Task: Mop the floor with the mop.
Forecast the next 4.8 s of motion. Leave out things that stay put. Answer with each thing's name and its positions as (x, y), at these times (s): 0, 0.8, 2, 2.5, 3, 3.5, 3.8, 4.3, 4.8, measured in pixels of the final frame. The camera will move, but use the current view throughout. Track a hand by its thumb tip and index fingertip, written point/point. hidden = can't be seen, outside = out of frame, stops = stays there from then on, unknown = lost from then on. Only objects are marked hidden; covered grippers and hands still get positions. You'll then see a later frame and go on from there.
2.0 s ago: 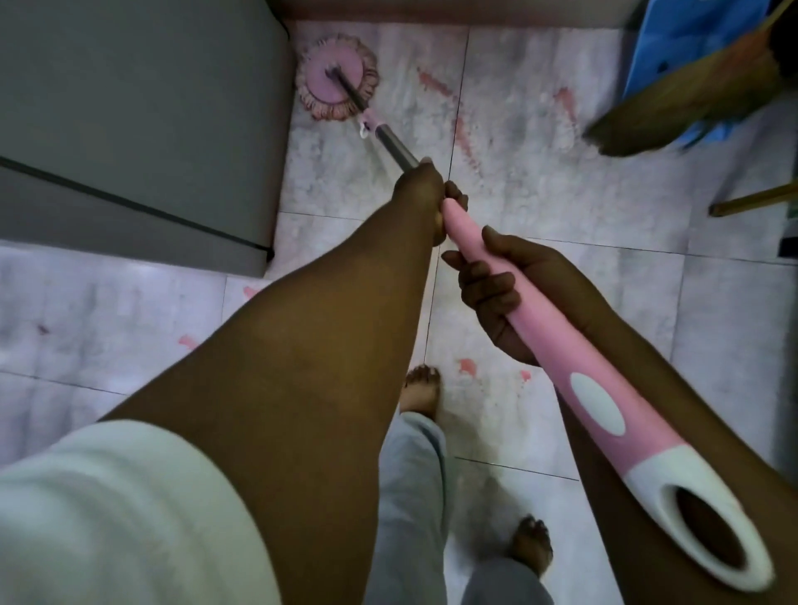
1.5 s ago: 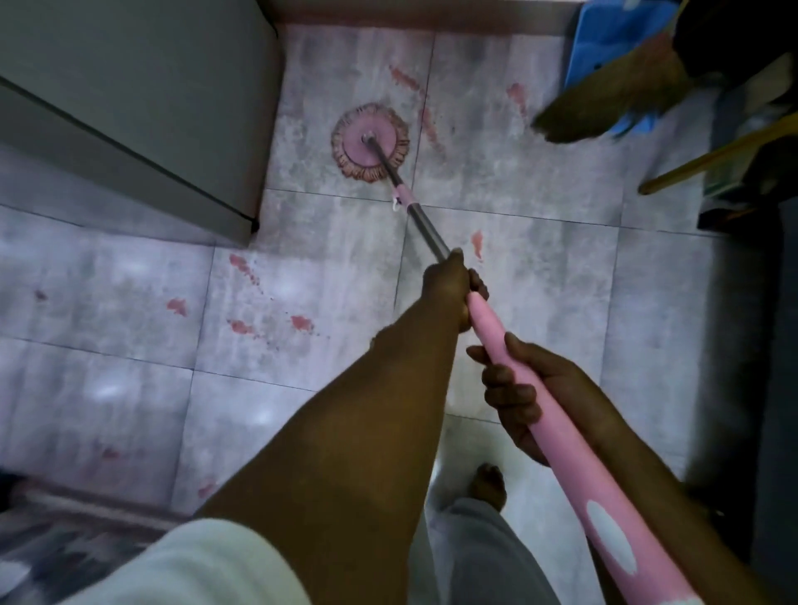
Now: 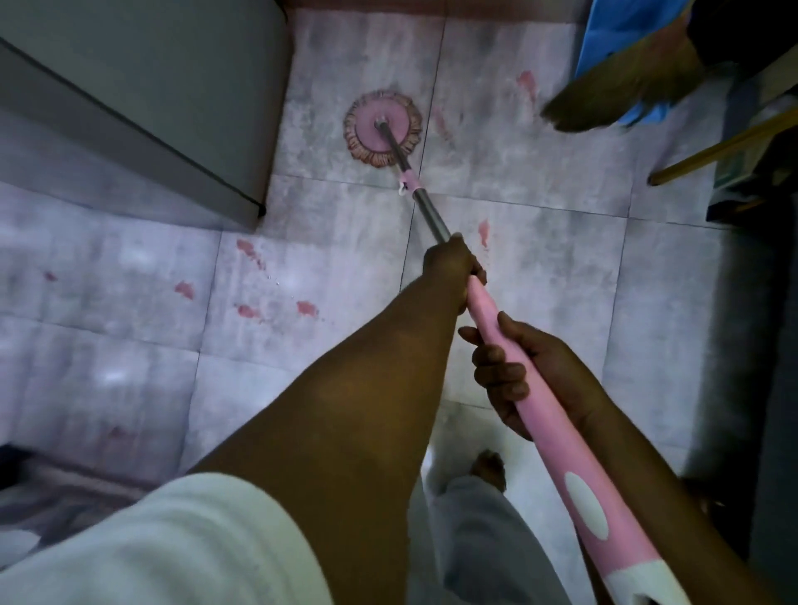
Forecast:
pink spin mop: (478, 293) (441, 247) (571, 482) (481, 377) (428, 357) (566, 603) outside (379, 467) (319, 428)
left hand: (464, 248)/(476, 269) (427, 204)/(432, 215) (506, 370)/(531, 402) (438, 302)/(455, 329) (400, 290)/(413, 316) (495, 475)/(520, 520) (494, 513)/(522, 560) (334, 388)/(352, 415) (291, 364)/(304, 389)
right hand: (498, 333)/(466, 347) (453, 242)/(426, 273) (648, 589)/(579, 539) (501, 415)/(481, 417) (446, 382)/(425, 404) outside outside (374, 498)/(364, 528) (310, 464)/(308, 488)

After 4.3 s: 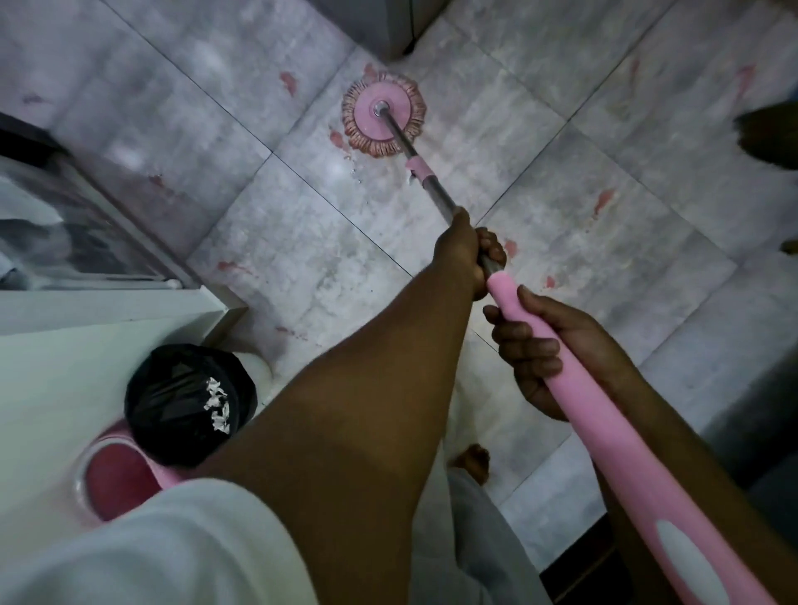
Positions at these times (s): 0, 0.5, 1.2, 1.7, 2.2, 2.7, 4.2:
pink spin mop: (501, 286) (459, 223) (589, 589) (555, 527) (420, 263) (370, 196) (227, 19)
left hand: (470, 209)/(483, 237) (438, 165)/(446, 190) (537, 435)/(552, 484) (505, 394)/(520, 437) (388, 197)/(401, 218) (351, 149)/(359, 167) (215, 1)/(220, 10)
right hand: (517, 292)/(490, 313) (473, 228)/(454, 251) outside (572, 576)/(544, 596) (420, 266)/(403, 293) (364, 194)/(358, 221) outside/(193, 7)

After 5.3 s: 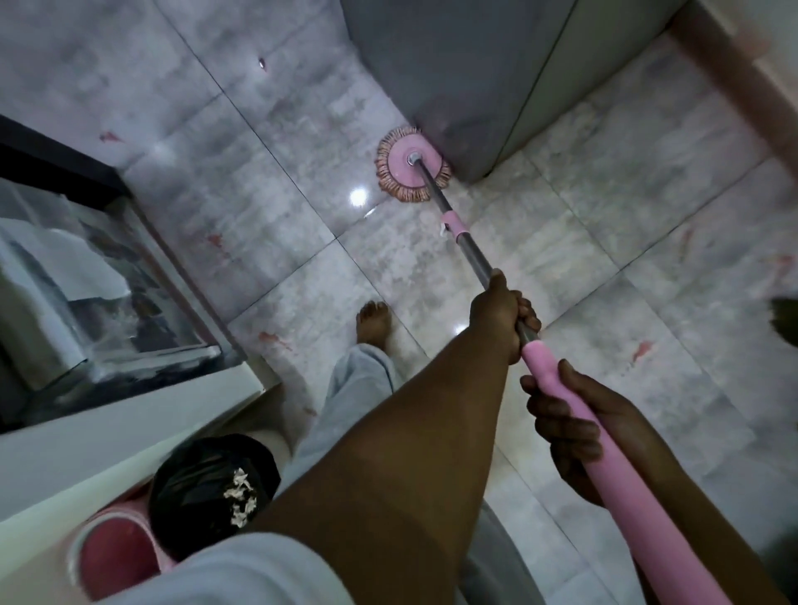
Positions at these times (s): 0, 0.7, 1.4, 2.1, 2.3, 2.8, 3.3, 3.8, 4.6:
pink spin mop: (536, 354) (370, 128) (427, 289) (252, 19) outside (286, 67) (389, 115) outside outside
left hand: (504, 261)/(516, 290) (356, 90)/(365, 103) (397, 217)/(411, 240) (238, 3)/(244, 8) outside (283, 47)/(288, 54) (378, 79)/(386, 94) outside outside
right hand: (549, 353)/(519, 371) (360, 106)/(349, 128) (426, 282)/(406, 306) outside/(224, 7) outside (280, 40)/(264, 62) (375, 82)/(360, 115) outside outside

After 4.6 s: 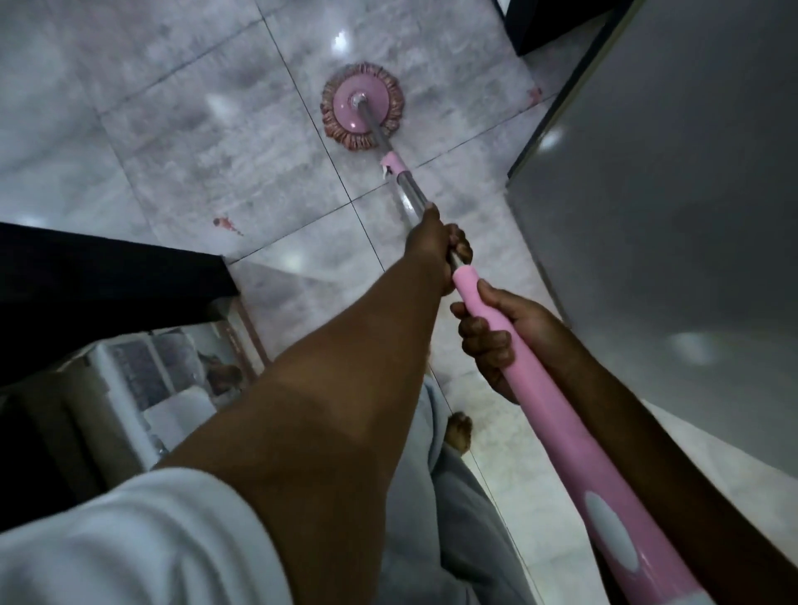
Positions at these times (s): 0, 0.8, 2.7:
pink spin mop: (466, 279) (416, 203) outside
left hand: (446, 212)/(459, 240) (389, 135)/(403, 153) outside
right hand: (478, 297)/(463, 324) (411, 185)/(395, 213) outside

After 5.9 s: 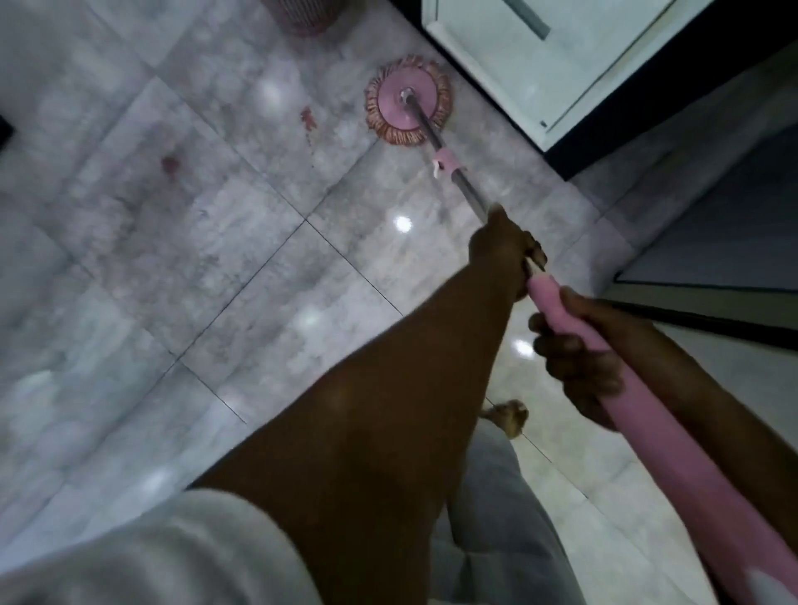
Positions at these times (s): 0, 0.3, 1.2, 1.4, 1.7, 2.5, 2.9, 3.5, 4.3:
pink spin mop: (542, 288) (450, 202) (381, 247) (297, 164) (233, 132) (419, 358) (310, 282) (144, 216) (343, 382)
left hand: (496, 204)/(523, 238) (413, 145)/(435, 168) (342, 182)/(362, 205) (268, 124)/(284, 135) (261, 182)/(265, 171) (357, 286)/(383, 306) (259, 232)/(280, 244) (125, 192)/(138, 199) (285, 322)/(308, 336)
right hand: (558, 281)/(553, 323) (449, 208)/(444, 239) (371, 251)/(372, 284) (274, 157)/(279, 186) (202, 124)/(208, 148) (406, 379)/(415, 410) (279, 286)/(290, 316) (117, 222)/(127, 243) (315, 402)/(327, 432)

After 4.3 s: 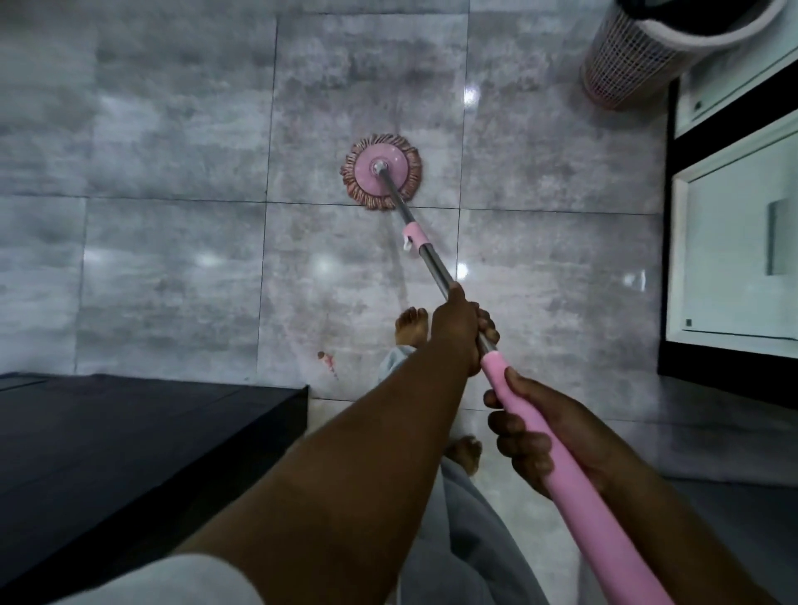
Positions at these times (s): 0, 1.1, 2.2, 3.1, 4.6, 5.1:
pink spin mop: (494, 365) (382, 174) (541, 476) outside outside outside
left hand: (460, 276)/(476, 305) (350, 130)/(368, 146) (491, 367)/(512, 402) (509, 500)/(532, 540) outside outside
right hand: (500, 365)/(482, 393) (374, 164)/(374, 186) (540, 506)/(529, 535) outside outside outside

